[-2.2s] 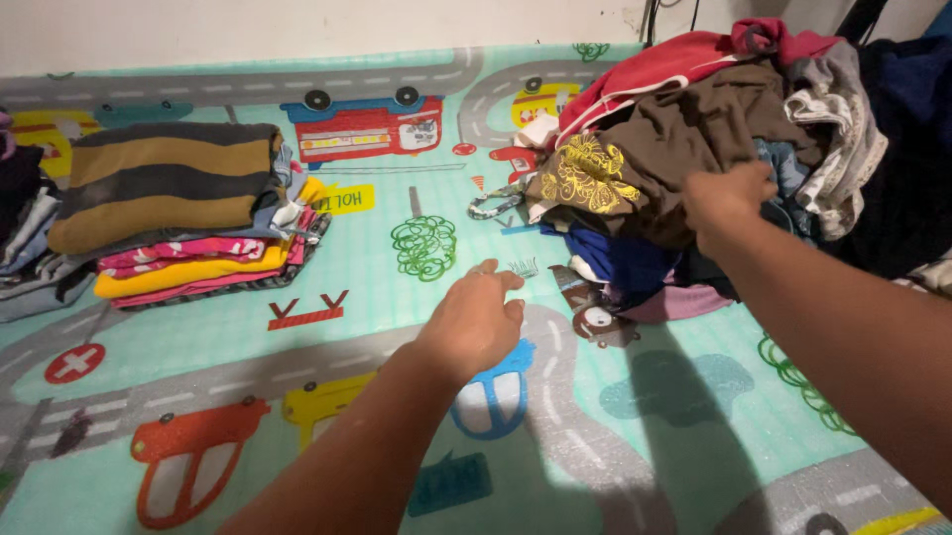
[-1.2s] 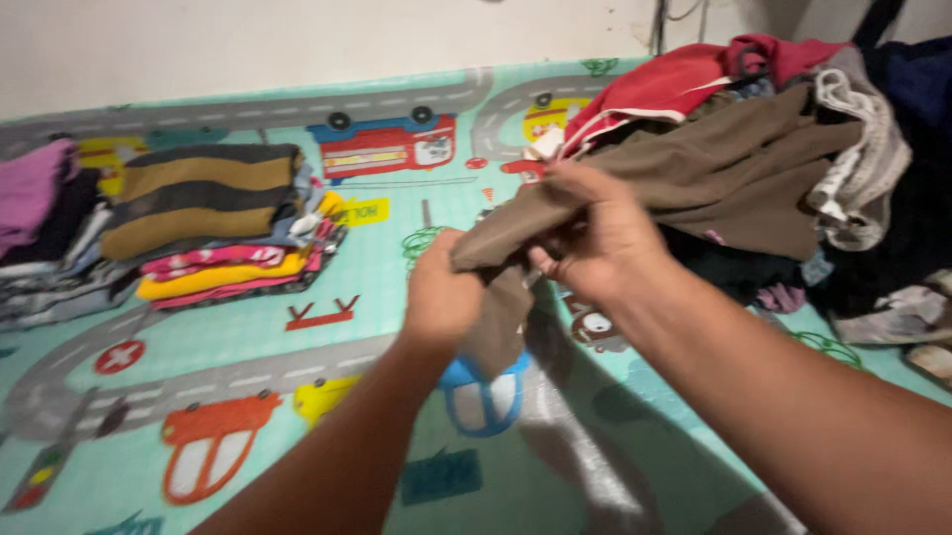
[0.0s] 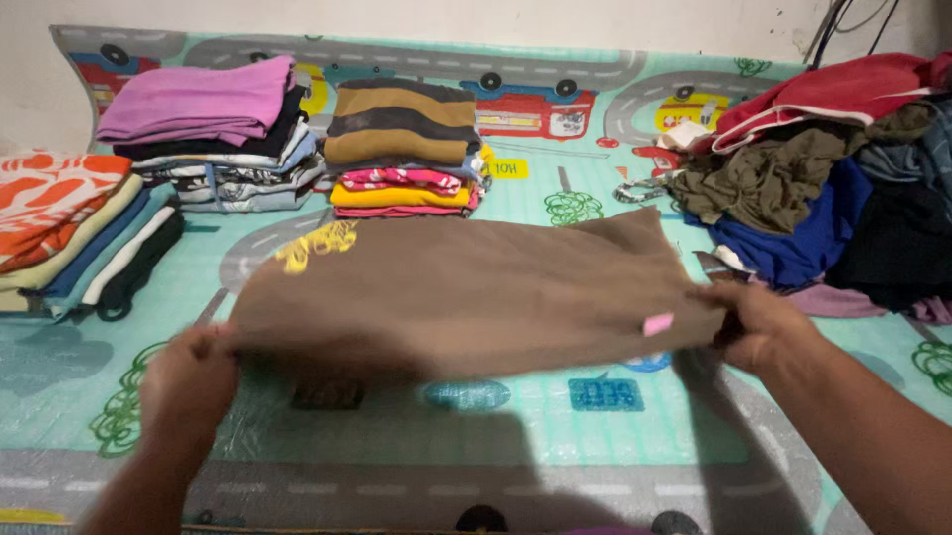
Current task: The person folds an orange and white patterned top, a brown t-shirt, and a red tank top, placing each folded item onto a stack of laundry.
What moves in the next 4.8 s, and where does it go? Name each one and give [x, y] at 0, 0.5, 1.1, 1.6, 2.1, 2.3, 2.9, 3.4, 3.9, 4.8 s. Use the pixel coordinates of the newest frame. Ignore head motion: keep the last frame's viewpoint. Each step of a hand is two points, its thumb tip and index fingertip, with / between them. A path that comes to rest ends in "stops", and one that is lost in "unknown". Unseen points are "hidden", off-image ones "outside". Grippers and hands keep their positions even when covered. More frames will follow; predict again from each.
brown t-shirt with yellow print: [469, 297] [483, 328] [486, 331] [478, 341] [483, 347] [472, 343] [482, 345] [466, 339] [482, 351] [482, 354]
left hand: [223, 332]/[224, 343] [201, 361]/[211, 348] [274, 393]/[280, 368] [190, 435]/[164, 415] [422, 399]/[410, 348] [297, 408]/[299, 373] [355, 383]/[340, 332] [352, 369]/[326, 327] [398, 390]/[381, 343] [433, 398]/[426, 345]
right hand: [702, 286]/[699, 292] [681, 299]/[678, 303] [706, 348]/[702, 346] [596, 385]/[600, 350] [558, 407]/[564, 349] [651, 380]/[679, 331] [634, 382]/[645, 335] [706, 402]/[751, 413] [553, 399]/[552, 352] [506, 418]/[504, 360]

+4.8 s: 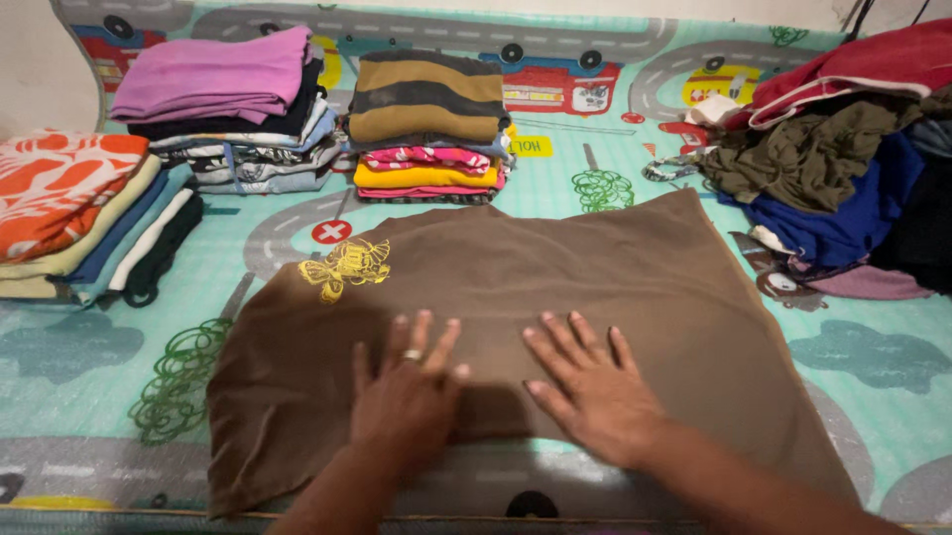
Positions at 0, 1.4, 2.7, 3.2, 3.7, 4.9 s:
brown t-shirt with yellow print: [513, 327] [491, 296] [509, 287] [507, 341] [539, 344] [491, 319]
left hand: [464, 371]/[454, 317] [247, 374]/[256, 354] [295, 340]/[313, 322] [288, 331]/[286, 324] [419, 237]/[397, 255] [315, 253]/[297, 258]
right hand: [538, 392]/[533, 333] [681, 362]/[658, 349] [676, 350]/[655, 329] [643, 343]/[640, 332] [614, 343]/[614, 269] [565, 277]/[573, 241]

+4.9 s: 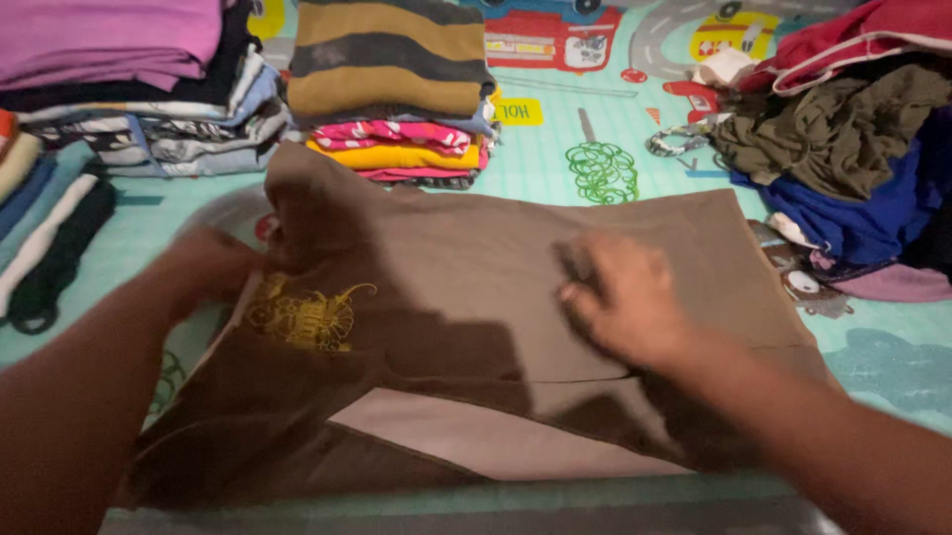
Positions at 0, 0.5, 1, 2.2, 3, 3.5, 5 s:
brown t-shirt with yellow print: [483, 342] [511, 343] [515, 347] [511, 362] [502, 359] [504, 355] [479, 387]
left hand: [276, 266]/[255, 269] [460, 355]/[461, 302] [300, 428]/[311, 405] [299, 302]/[276, 254] [262, 182]/[252, 184] [267, 231]/[263, 209] [234, 284]/[209, 287]
right hand: [571, 296]/[579, 251] [531, 365]/[512, 307] [734, 361]/[752, 313] [658, 290]/[667, 242] [725, 220]/[713, 190] [764, 233]/[769, 225] [409, 342]/[390, 320]

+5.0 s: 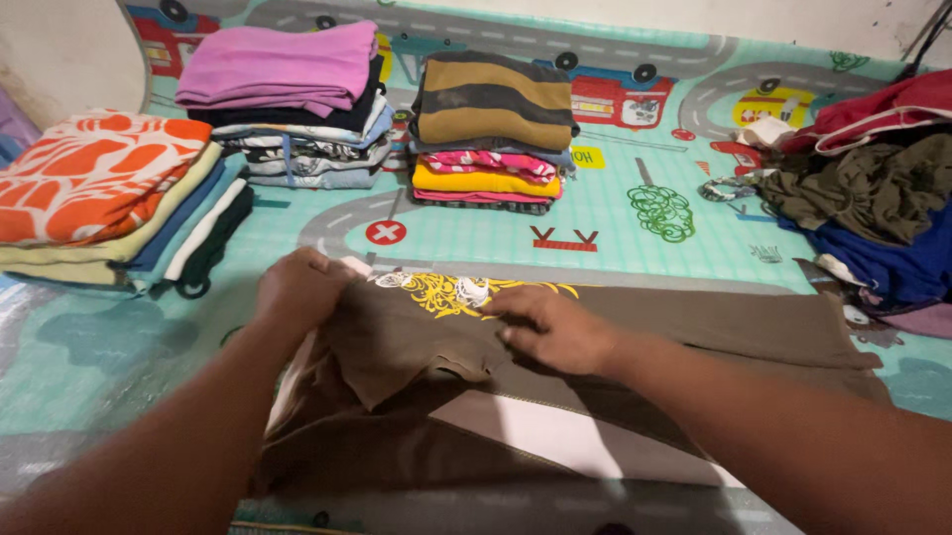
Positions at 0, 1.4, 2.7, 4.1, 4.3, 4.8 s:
brown t-shirt with yellow print: [558, 379] [557, 384] [581, 382] [564, 381] [587, 398] [575, 382]
left hand: [349, 275]/[324, 277] [339, 301]/[336, 293] [490, 333]/[499, 321] [444, 342]/[416, 304] [556, 408]/[548, 346] [427, 367]/[400, 321]
right hand: [506, 329]/[487, 311] [491, 307]/[501, 313] [814, 358]/[803, 334] [673, 338]/[692, 300] [583, 415]/[577, 353] [819, 369]/[819, 344]

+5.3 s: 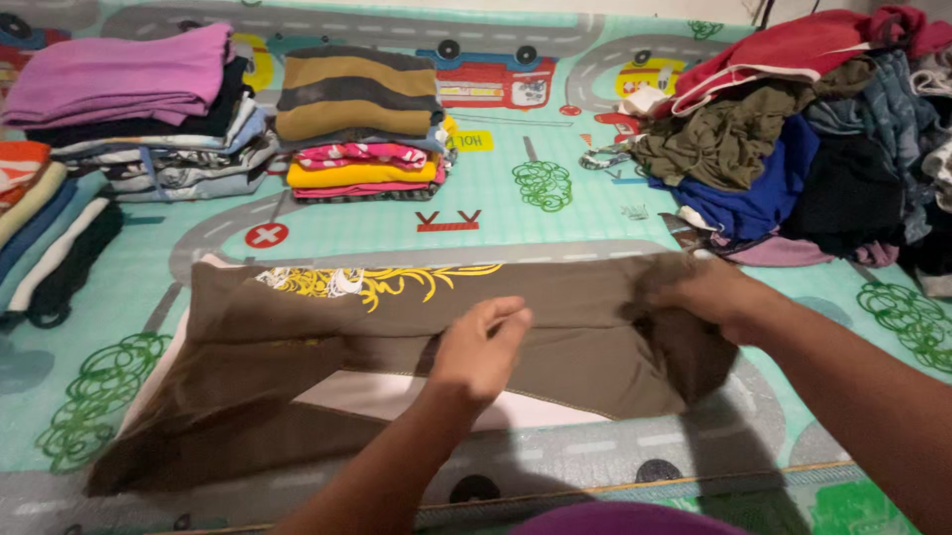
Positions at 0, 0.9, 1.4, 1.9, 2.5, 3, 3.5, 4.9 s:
brown t-shirt with yellow print: [431, 357] [375, 359] [369, 366] [385, 361] [297, 366] [298, 368] [297, 371] [372, 342]
left hand: [523, 315]/[514, 298] [493, 335]/[476, 291] [549, 327]/[522, 289] [512, 393]/[484, 337] [350, 336]/[354, 298] [311, 364]/[298, 334] [368, 313]/[337, 279] [281, 329]/[241, 324]
right hand: [647, 297]/[641, 284] [517, 361]/[522, 311] [521, 391]/[523, 304] [568, 340]/[597, 315] [404, 335]/[398, 286] [373, 385]/[362, 313] [368, 408]/[373, 283] [424, 235]/[419, 237]

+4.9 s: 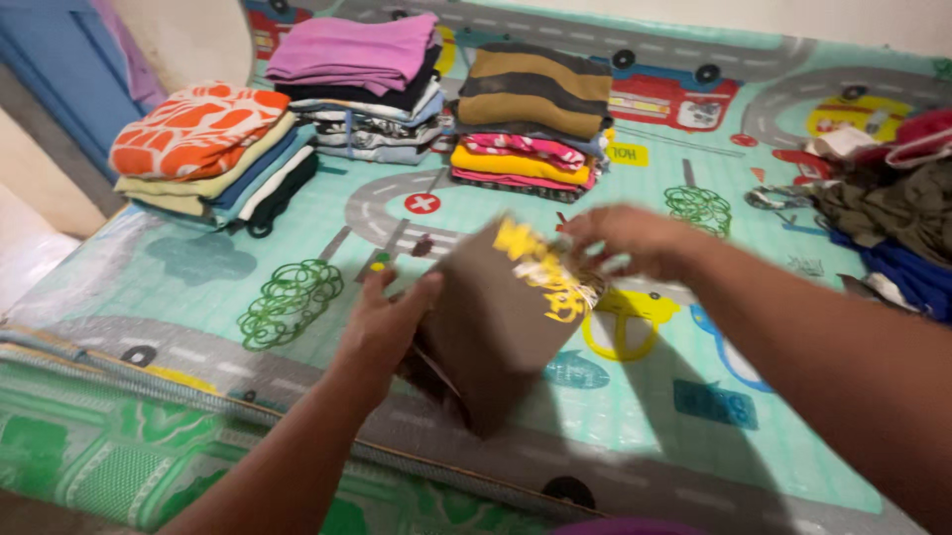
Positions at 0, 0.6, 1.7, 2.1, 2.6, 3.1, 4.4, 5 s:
brown t-shirt with yellow print: [498, 320] [466, 327] [446, 342] [455, 346] [472, 322] [534, 64] [534, 75] [534, 75]
left hand: [434, 284]/[398, 272] [424, 310]/[413, 286] [403, 387]/[367, 325] [371, 348]/[362, 346] [406, 289]/[408, 303] [456, 34]/[462, 49] [511, 110]/[500, 84] [738, 221]/[743, 212]
right hand: [570, 233]/[561, 233] [520, 318]/[530, 300] [531, 340]/[559, 293] [531, 317]/[557, 327] [538, 305]/[540, 308] [612, 54]/[598, 59] [681, 152]/[680, 156] outside

